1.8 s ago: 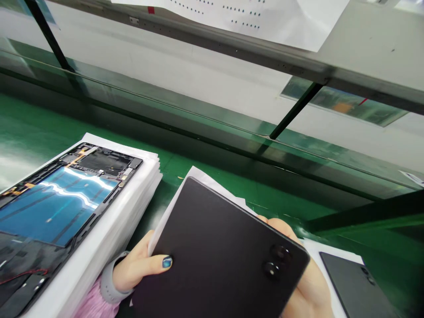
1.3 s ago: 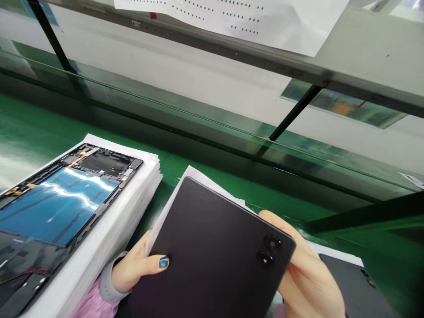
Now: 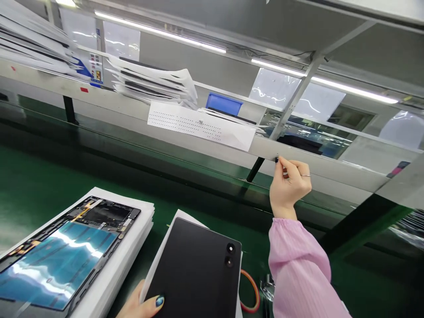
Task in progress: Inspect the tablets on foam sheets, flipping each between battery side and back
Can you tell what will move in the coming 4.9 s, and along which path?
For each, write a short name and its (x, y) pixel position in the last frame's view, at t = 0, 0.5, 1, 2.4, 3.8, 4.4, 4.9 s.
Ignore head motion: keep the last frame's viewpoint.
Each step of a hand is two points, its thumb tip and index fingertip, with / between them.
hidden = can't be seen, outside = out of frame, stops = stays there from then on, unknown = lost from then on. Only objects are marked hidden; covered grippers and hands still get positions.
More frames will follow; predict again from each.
black tablet shell with blue inner panel: hidden (199, 279) (195, 294) (196, 297) (207, 294) (199, 301) (198, 298)
white foam sheet: hidden (190, 274) (188, 287) (186, 293) outside outside (192, 309)
right hand: (282, 160)/(275, 159) (284, 178)/(290, 160) (233, 254)/(224, 263) (237, 244)/(233, 246) unknown

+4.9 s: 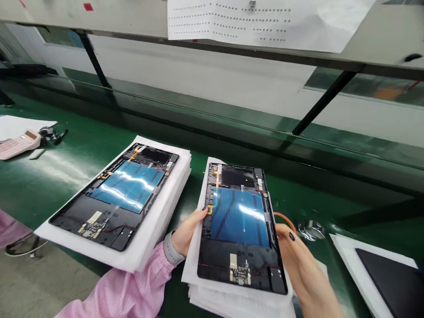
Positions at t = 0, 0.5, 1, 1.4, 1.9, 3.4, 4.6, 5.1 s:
black tablet shell with blue inner panel: (240, 225) (250, 228) (231, 206) (230, 205) (234, 202) (231, 209) (223, 203) (226, 201)
white foam sheet: (235, 231) (248, 231) (231, 212) (231, 210) (233, 206) (232, 215) (228, 209) (232, 208)
left hand: (211, 209)/(222, 205) (222, 198)/(238, 203) (203, 184)/(219, 188) (200, 184)/(217, 185) (201, 185)/(218, 185) (199, 190)/(220, 188) (196, 184)/(217, 178) (196, 184)/(217, 180)
right hand: (287, 229)/(272, 225) (292, 236)/(284, 218) (288, 248)/(278, 237) (279, 250)/(277, 245) unknown

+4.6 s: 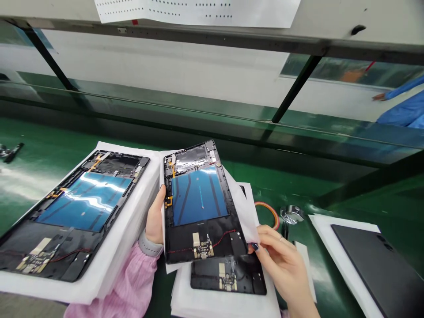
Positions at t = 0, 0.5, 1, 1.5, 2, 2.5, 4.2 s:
black tablet shell with blue inner panel: (199, 203) (202, 200) (212, 214) (223, 231) (230, 231) (237, 239) (230, 236)
white foam sheet: (204, 208) (209, 207) (216, 219) (225, 236) (232, 234) (238, 239) (232, 234)
left hand: (170, 187)/(191, 177) (171, 186)/(191, 180) (177, 186)/(198, 188) (194, 198)/(210, 208) (195, 201)/(211, 212) (198, 208)/(215, 224) (195, 207)/(203, 212)
right hand: (255, 241)/(249, 248) (261, 240)/(259, 247) unknown

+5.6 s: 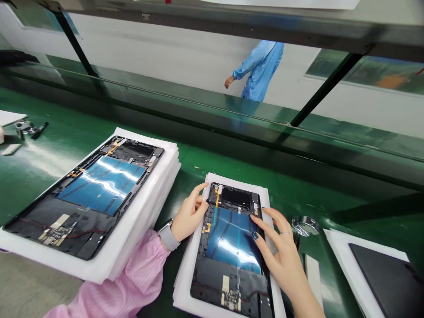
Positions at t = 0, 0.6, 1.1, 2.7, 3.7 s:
right hand: (257, 233)/(252, 217) (264, 227)/(260, 209) (261, 227)/(252, 208) (309, 229)/(312, 216) outside

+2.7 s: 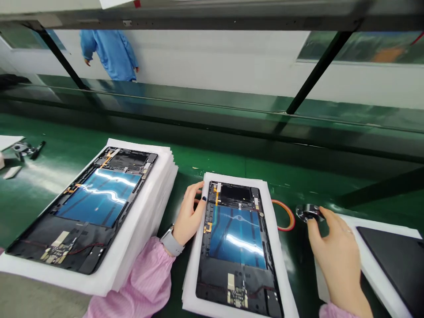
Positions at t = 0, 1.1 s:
right hand: (313, 218)/(316, 206) outside

